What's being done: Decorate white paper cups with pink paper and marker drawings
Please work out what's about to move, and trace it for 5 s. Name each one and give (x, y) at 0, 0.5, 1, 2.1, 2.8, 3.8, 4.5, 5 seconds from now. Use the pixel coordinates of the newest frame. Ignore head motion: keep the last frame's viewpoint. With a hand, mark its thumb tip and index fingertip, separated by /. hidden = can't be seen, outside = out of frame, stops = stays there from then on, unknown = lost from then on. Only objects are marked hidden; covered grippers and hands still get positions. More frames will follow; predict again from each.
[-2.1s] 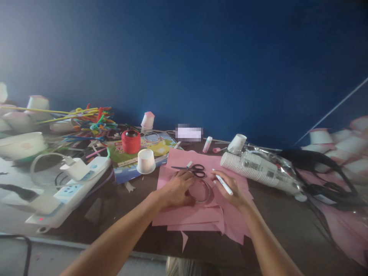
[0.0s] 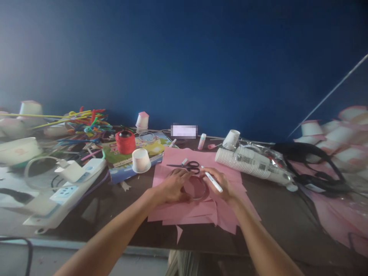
white marker with blue tip: (213, 182) (213, 180) (220, 169) (219, 171) (217, 171) (222, 188) (214, 233) (194, 227)
left hand: (191, 201)/(196, 172) (192, 200)/(199, 175) (193, 200)/(198, 176) (194, 201)/(197, 178) (195, 201)/(197, 177) (194, 203)/(194, 181) (194, 207)/(194, 180) (190, 205)/(194, 183)
right hand: (206, 177)/(201, 171) (206, 177)/(201, 170) (211, 168)/(206, 166) (209, 171)/(208, 175) (207, 172)/(206, 176) (214, 188)/(214, 193) (203, 226)/(198, 220) (190, 219)/(183, 208)

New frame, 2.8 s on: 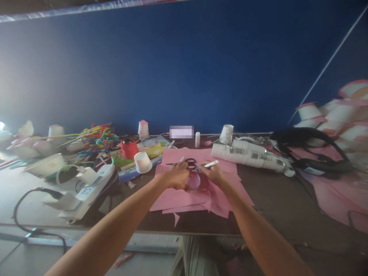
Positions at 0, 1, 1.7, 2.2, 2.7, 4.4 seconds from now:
white marker with blue tip: (210, 165) (213, 179) (202, 215) (187, 213) (191, 210) (198, 152)
right hand: (200, 166)/(201, 170) (206, 179)/(206, 184) (193, 210)/(189, 206) (184, 207)/(178, 198) (188, 204)/(181, 199) (195, 144)/(193, 152)

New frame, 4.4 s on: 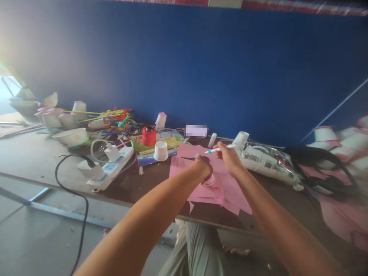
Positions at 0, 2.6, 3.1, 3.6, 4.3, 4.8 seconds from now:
white marker with blue tip: (219, 150) (237, 158) (259, 165) (226, 157) (207, 161) (212, 162)
thin tape ring: (208, 179) (207, 176) (189, 174) (170, 171) (165, 166) (165, 166)
right hand: (218, 141)/(213, 149) (233, 152)/(231, 160) (263, 158)/(254, 159) (221, 152)/(219, 149) (207, 165)/(201, 156) (210, 167)/(205, 157)

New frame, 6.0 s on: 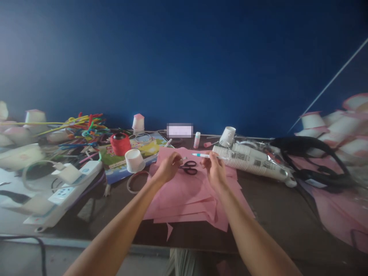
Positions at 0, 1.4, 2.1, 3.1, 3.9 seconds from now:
white marker with blue tip: (204, 156) (202, 162) (208, 163) (190, 147) (193, 148)
black-handled scissors: (187, 167) (187, 167) (187, 167) (187, 167) (196, 159)
left hand: (181, 161)/(181, 162) (184, 164)/(185, 167) (182, 163)/(184, 166) (164, 158)/(167, 161) (166, 163)/(167, 163)
right hand: (210, 152)/(205, 156) (201, 155)/(199, 160) (201, 157)/(198, 162) (188, 159)/(184, 156) (202, 162)/(200, 157)

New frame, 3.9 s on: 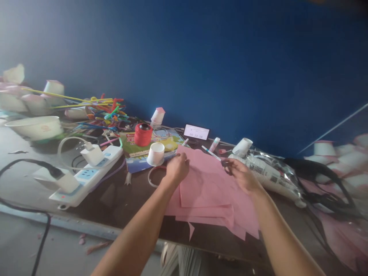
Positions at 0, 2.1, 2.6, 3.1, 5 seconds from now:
pink paper sheet: (202, 185) (210, 183) (207, 179) (202, 176) (197, 143)
left hand: (186, 160)/(185, 160) (213, 177)/(215, 174) (227, 214)/(224, 199) (224, 190)/(226, 182) (193, 150)/(199, 147)

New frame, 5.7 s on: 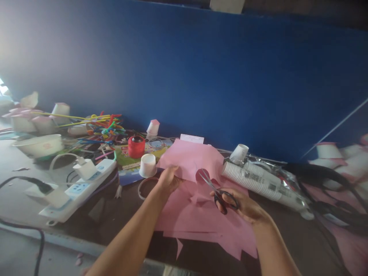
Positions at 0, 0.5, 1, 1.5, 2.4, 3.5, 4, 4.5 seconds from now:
black-handled scissors: (217, 193) (212, 186) (210, 181) (210, 183) (209, 183) (207, 185) stops
left hand: (180, 166)/(180, 158) (183, 166)/(186, 161) (187, 167)/(191, 161) (188, 167)/(192, 163) (188, 167)/(191, 165) (185, 166)/(188, 166) unknown
right hand: (221, 193)/(212, 197) (214, 186)/(210, 199) (210, 183)/(211, 194) (208, 183)/(210, 194) (208, 183)/(208, 194) (205, 185)/(207, 196) (206, 186)/(207, 195) (205, 188)/(204, 192)

